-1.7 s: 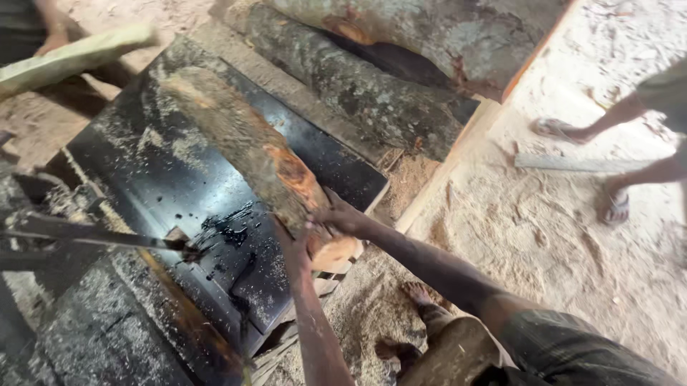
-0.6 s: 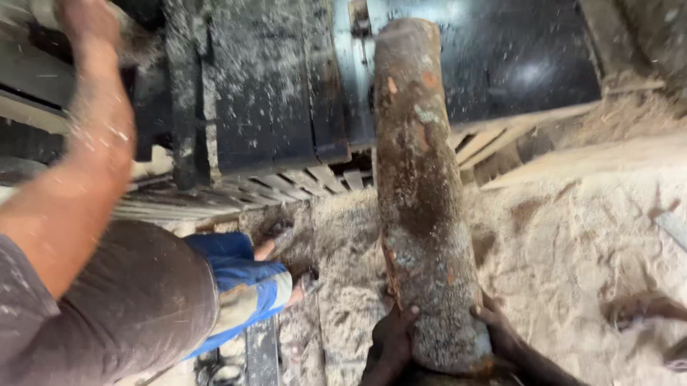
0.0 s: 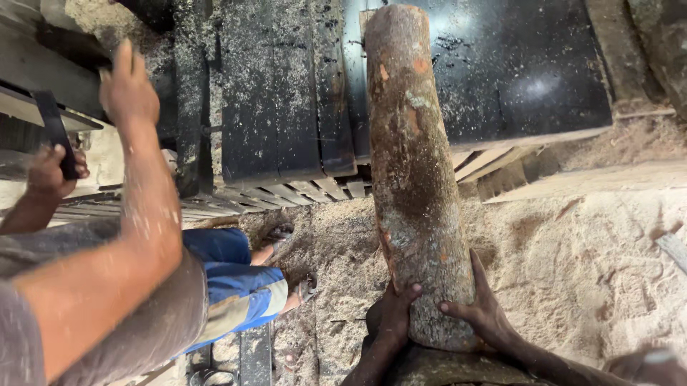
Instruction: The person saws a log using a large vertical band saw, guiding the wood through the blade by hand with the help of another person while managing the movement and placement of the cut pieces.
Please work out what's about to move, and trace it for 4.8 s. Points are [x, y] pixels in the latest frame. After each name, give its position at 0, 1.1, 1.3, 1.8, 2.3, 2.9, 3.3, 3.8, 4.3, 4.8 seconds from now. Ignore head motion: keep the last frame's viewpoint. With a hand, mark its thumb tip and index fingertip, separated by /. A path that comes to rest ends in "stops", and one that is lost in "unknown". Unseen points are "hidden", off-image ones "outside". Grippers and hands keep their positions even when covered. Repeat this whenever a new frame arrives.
brown-green barked log: [416, 180] [415, 132] [413, 120] [412, 93] [403, 58] [400, 21] outside outside outside outside
left hand: [418, 287]/[408, 269] [413, 237]/[407, 229] [413, 226]/[407, 217] [410, 192]/[405, 187] [403, 151]/[397, 161] [397, 106]/[389, 121] [396, 73]/[390, 98] [382, 34]/[381, 46] [321, 77]/[302, 78] [313, 83]/[288, 85]
right hand: [441, 307]/[478, 251] [436, 254]/[472, 201] [435, 241]/[472, 191] [434, 210]/[470, 163] [424, 170]/[459, 125] [416, 135]/[438, 83] [418, 85]/[450, 46] [410, 31]/[441, 2] outside outside

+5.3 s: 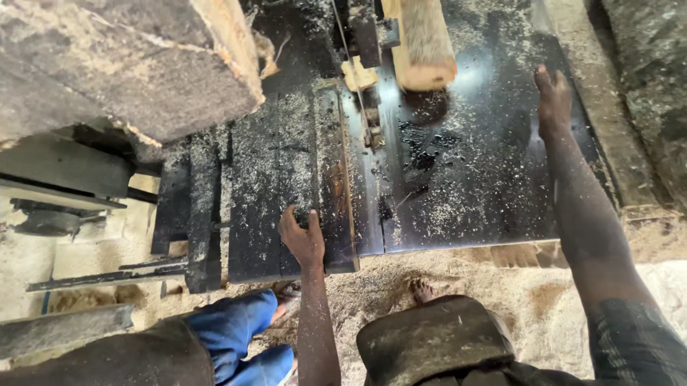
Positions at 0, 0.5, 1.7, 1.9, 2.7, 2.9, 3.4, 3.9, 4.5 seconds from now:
brown-green barked log: [424, 41] [465, 166] [390, 280] [384, 268] [377, 199] [377, 182] [382, 166] [381, 148] [380, 136]
left hand: [313, 209]/[293, 206] [358, 234]/[344, 224] outside/[388, 360] [392, 384]/[384, 344] [390, 307]/[375, 271] [391, 283]/[378, 256] [392, 240]/[381, 219] [386, 192]/[377, 182] [387, 250]/[386, 240]
right hand: [539, 63]/[560, 66] [441, 205]/[484, 154] outside/[446, 350] outside/[442, 335] [402, 326]/[430, 261] [399, 304]/[427, 238] [403, 261]/[428, 202] [393, 207]/[418, 156] [385, 142]/[406, 106]

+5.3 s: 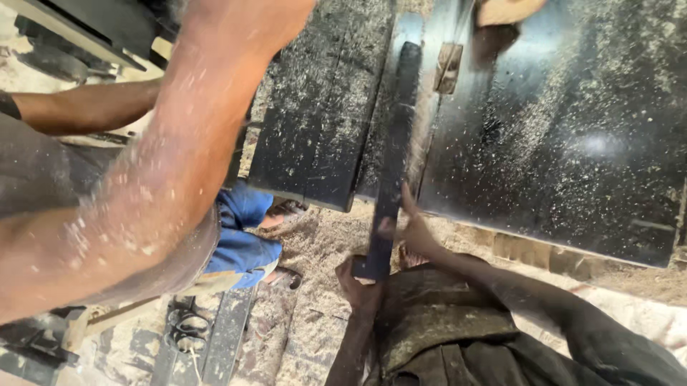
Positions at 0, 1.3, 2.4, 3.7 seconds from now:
brown-green barked log: [507, 11] [436, 317] [389, 193] [421, 137]
dark saw fence guide bar: [393, 161] [368, 141] stops
left hand: [386, 260]/[349, 248] [376, 378]/[391, 385] [344, 287]/[356, 274] [393, 291]/[361, 224]
right hand: [405, 202]/[411, 187] outside/[453, 339] [375, 273]/[426, 226] [400, 252]/[438, 219]

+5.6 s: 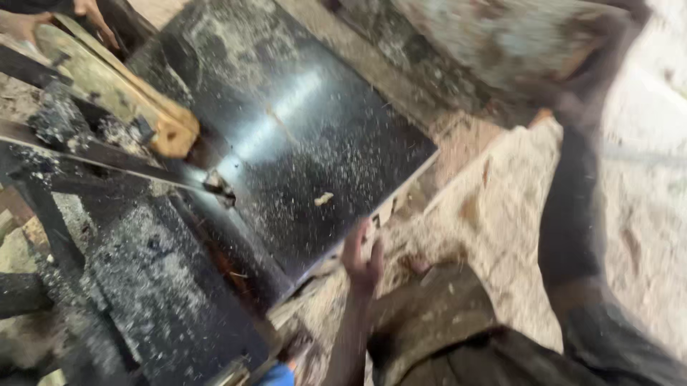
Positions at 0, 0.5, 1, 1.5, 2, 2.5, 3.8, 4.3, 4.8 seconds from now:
pale mottled log with reddish knots: [499, 45] [406, 94] [355, 156] [367, 249] outside outside [313, 304] [285, 278] [259, 254]
left hand: [378, 233]/[367, 220] [437, 151]/[404, 119] [401, 209]/[348, 199] [403, 345]/[383, 317] outside outside outside outside/[336, 370] [322, 376]/[308, 344]
right hand: [511, 85]/[565, 33] [474, 194]/[473, 185] [414, 188]/[415, 157] [459, 339]/[439, 265] outside outside outside/[418, 327] [385, 379]/[386, 302] [355, 340]/[361, 272]

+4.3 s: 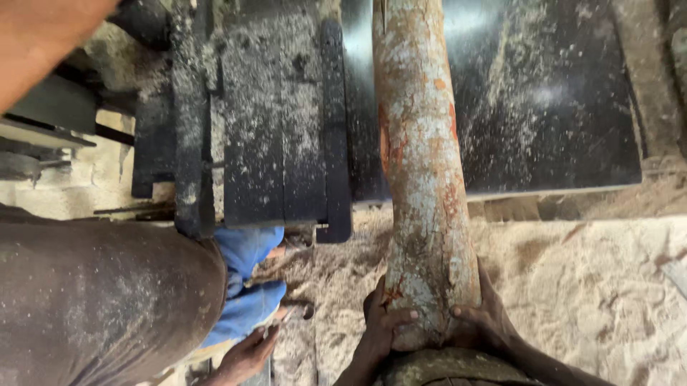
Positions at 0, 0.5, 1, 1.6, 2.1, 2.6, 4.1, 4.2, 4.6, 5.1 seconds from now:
pale mottled log with reddish knots: [423, 172] [422, 133] [419, 117] [417, 83] [425, 54] [423, 18] [505, 78] [522, 104] [480, 197] [421, 289]
left hand: [411, 317]/[397, 274] [413, 272]/[391, 238] [406, 225]/[394, 203] [402, 164]/[390, 154] [402, 128]/[389, 117] [296, 324]/[303, 304] [243, 309]/[239, 304] [220, 285]/[243, 273] [440, 241]/[452, 234] outside/[431, 377]
right hand: [454, 314]/[475, 258] [448, 267]/[474, 218] [445, 223]/[470, 173] [439, 153]/[464, 114] [439, 96]/[463, 63] [432, 40]/[458, 17] [583, 66]/[621, 33] [544, 74]/[586, 30] [458, 232]/[507, 175] outside/[477, 381]

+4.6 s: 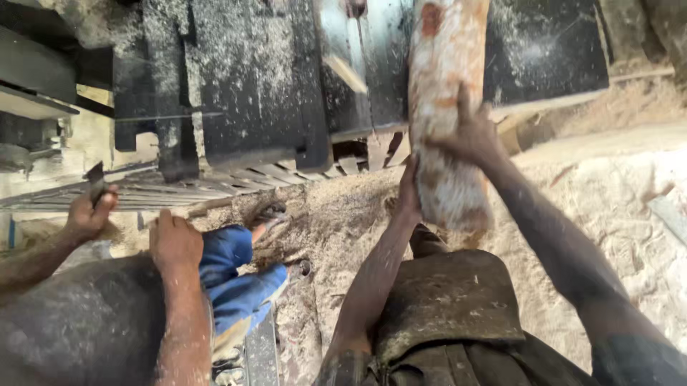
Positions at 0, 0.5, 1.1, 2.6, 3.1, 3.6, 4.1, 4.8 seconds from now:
pale mottled log with reddish knots: [448, 113] [396, 212] [398, 177] [375, 70] [377, 45] outside outside outside
left hand: [411, 160]/[426, 159] [379, 308]/[412, 297] [376, 271]/[397, 260] [391, 165]/[357, 145] [387, 114]/[359, 105] [377, 55]/[357, 53] [371, 17]/[351, 19] [360, 87]/[340, 76]
right hand: [425, 141]/[469, 79] [431, 367]/[450, 282] [416, 328]/[446, 245] [392, 205]/[422, 134] [389, 155]/[420, 88] [384, 98]/[411, 35] [379, 50]/outside outside

